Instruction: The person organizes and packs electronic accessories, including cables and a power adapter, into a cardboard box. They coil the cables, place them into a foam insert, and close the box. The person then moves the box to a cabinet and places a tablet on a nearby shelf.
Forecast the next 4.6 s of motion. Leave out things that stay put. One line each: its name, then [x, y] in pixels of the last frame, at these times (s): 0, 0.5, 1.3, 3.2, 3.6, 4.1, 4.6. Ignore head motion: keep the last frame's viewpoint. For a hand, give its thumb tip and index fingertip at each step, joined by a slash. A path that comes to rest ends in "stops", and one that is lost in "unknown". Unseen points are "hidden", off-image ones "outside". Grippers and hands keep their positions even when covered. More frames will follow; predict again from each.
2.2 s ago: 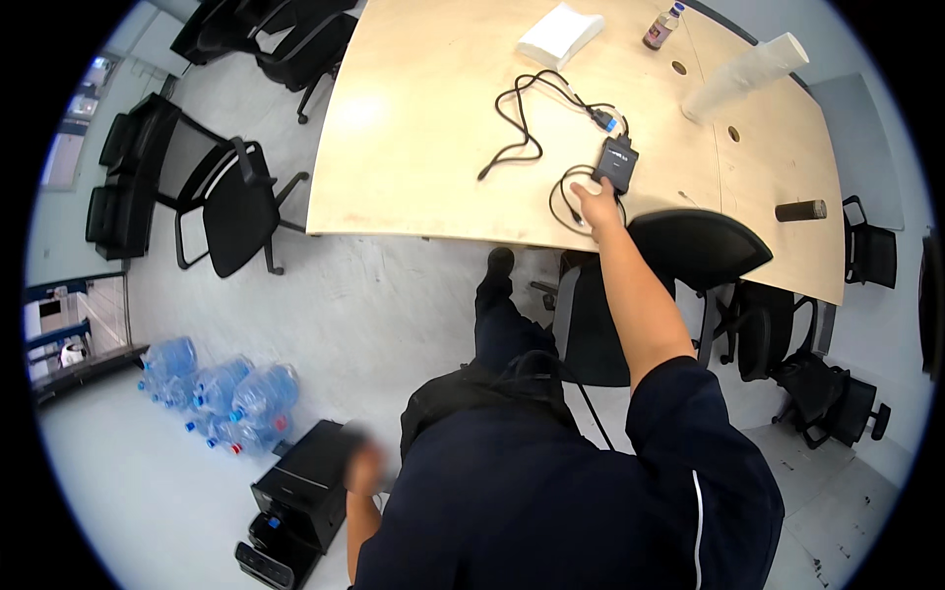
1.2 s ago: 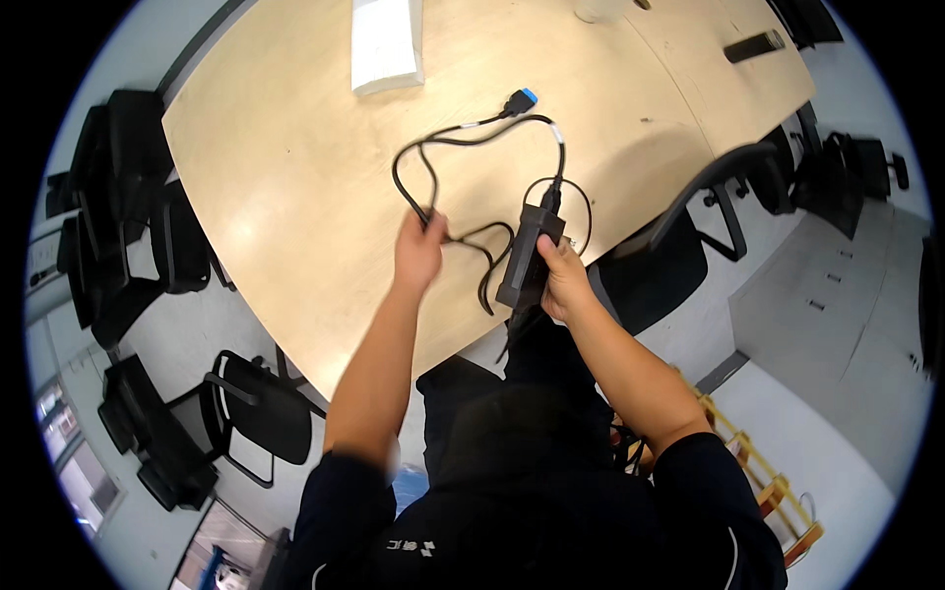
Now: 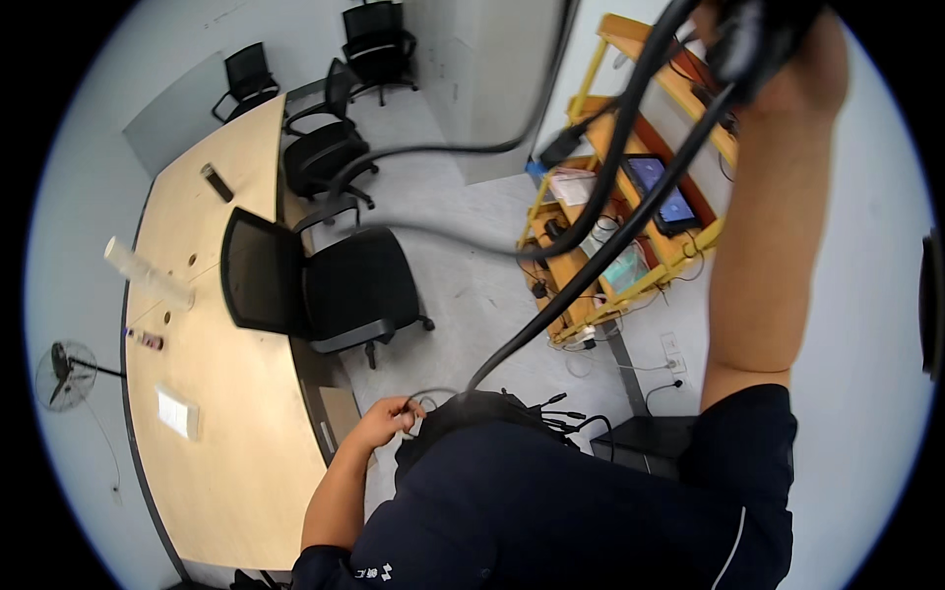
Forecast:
black adapter box with blue-plug cable: [760, 37] [715, 170] [671, 254] [693, 79] [691, 107] [694, 92] [694, 92]
black adapter box with round connector and cables: hidden [703, 106] [703, 106] outside outside [484, 14] [581, 76]
left hand: [417, 417]/[420, 417] [448, 262]/[447, 273] [638, 135]/[663, 120] outside outside outside [487, 72]/[503, 91]

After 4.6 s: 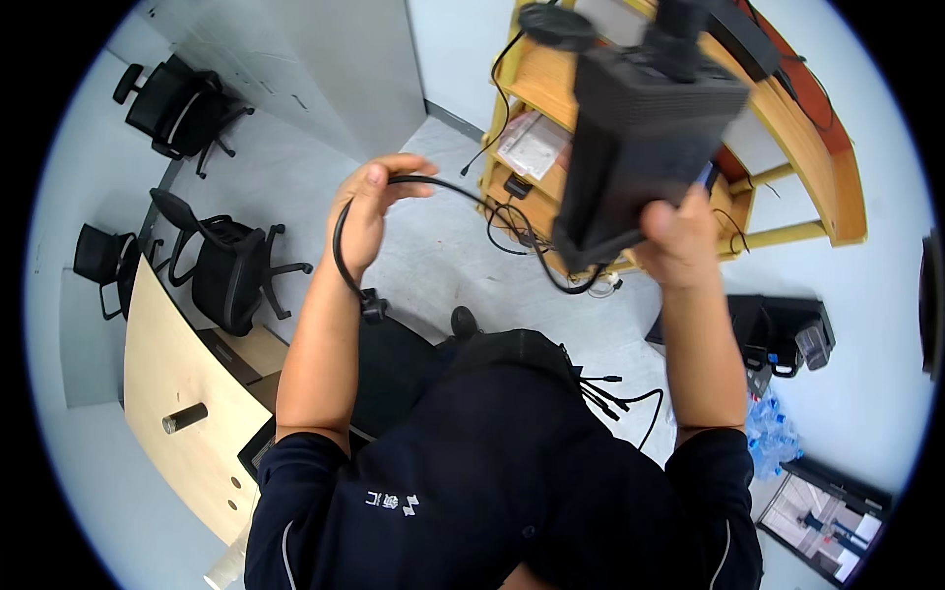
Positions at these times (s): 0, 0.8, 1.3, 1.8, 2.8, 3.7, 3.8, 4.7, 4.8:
black adapter box with round connector and cables: [642, 152] hidden hidden hidden [811, 537] [800, 514] [820, 479] [803, 468] [781, 463]
left hand: [374, 162]/[420, 162] [473, 360]/[488, 359] [692, 453]/[735, 399] [780, 540]/[803, 495] [765, 433]/[750, 432] [723, 449]/[723, 444] [704, 471]/[702, 461] [699, 462]/[710, 449] [714, 463]/[721, 452]

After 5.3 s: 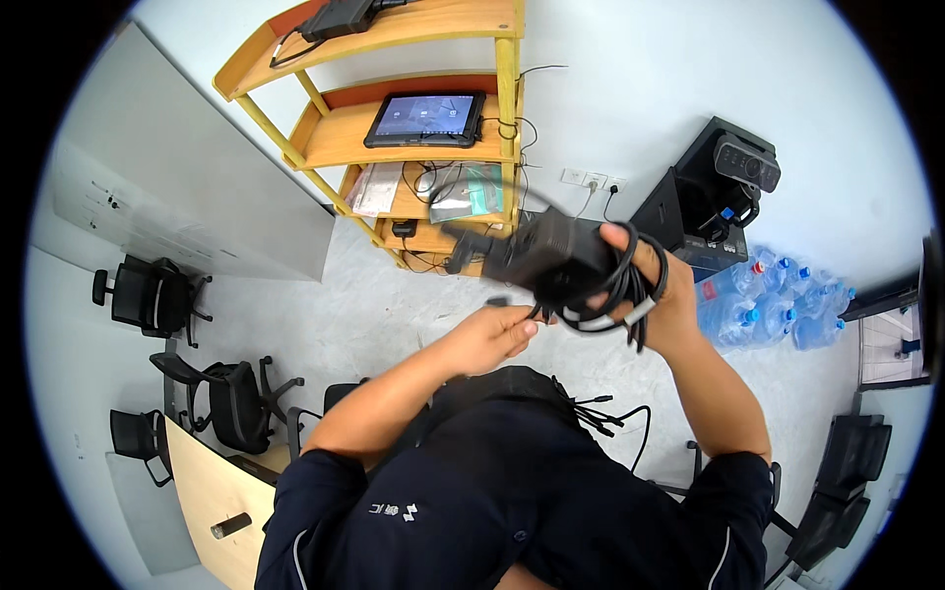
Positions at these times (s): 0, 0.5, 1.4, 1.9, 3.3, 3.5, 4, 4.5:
black adapter box with blue-plug cable: [341, 16] [341, 16] [341, 16] [341, 16] [341, 16] [330, 14] [302, 34] [300, 41]
black adapter box with round connector and cables: [561, 260] [491, 354] [377, 235] hidden [385, 181] stops
left hand: [533, 334]/[542, 327] [493, 320]/[511, 321] [376, 236]/[390, 239] [381, 188]/[387, 187] [329, 72]/[313, 34] [346, 38]/outside [315, 47]/[333, 5] [419, 179]/[422, 168]
right hand: [592, 295]/[603, 227] [541, 330]/[521, 328] [395, 233]/[399, 229] [526, 318]/[542, 317] [595, 348]/[605, 345] [584, 336]/[594, 331] [530, 386]/[540, 390] [550, 388]/[556, 388]

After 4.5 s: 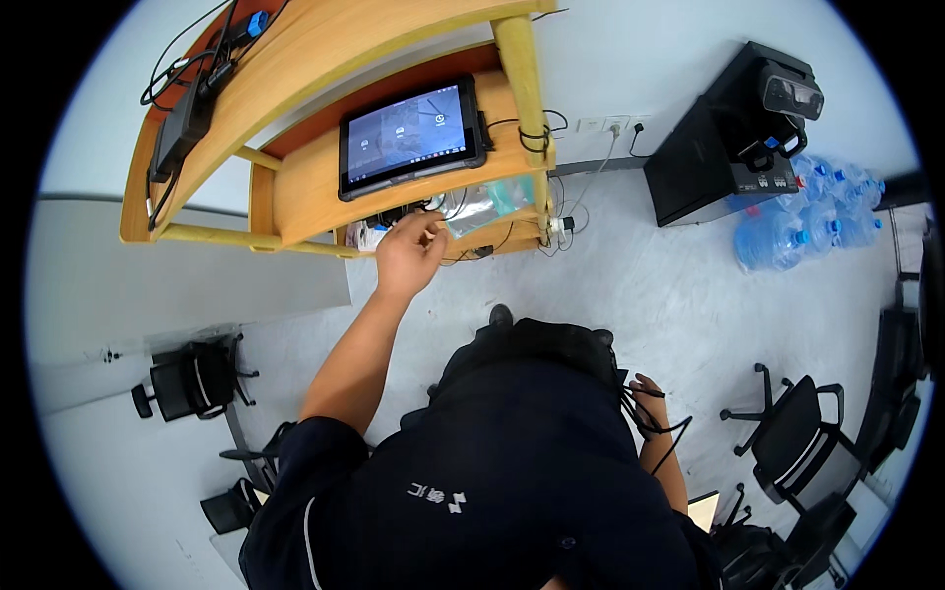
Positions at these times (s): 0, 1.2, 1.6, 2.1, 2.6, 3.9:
black rugged tablet: [411, 136] [426, 147] [426, 159] stops
left hand: [440, 233]/[437, 216] [379, 202]/[345, 164] [377, 202]/[344, 164] [376, 205]/[342, 171] [381, 202]/[347, 166] [378, 197]/[339, 163]
right hand: [633, 381]/[636, 375] [477, 66]/[490, 53] [474, 60]/[487, 47] [462, 52]/[475, 37] [470, 52]/[484, 36] [433, 82]/[442, 59]

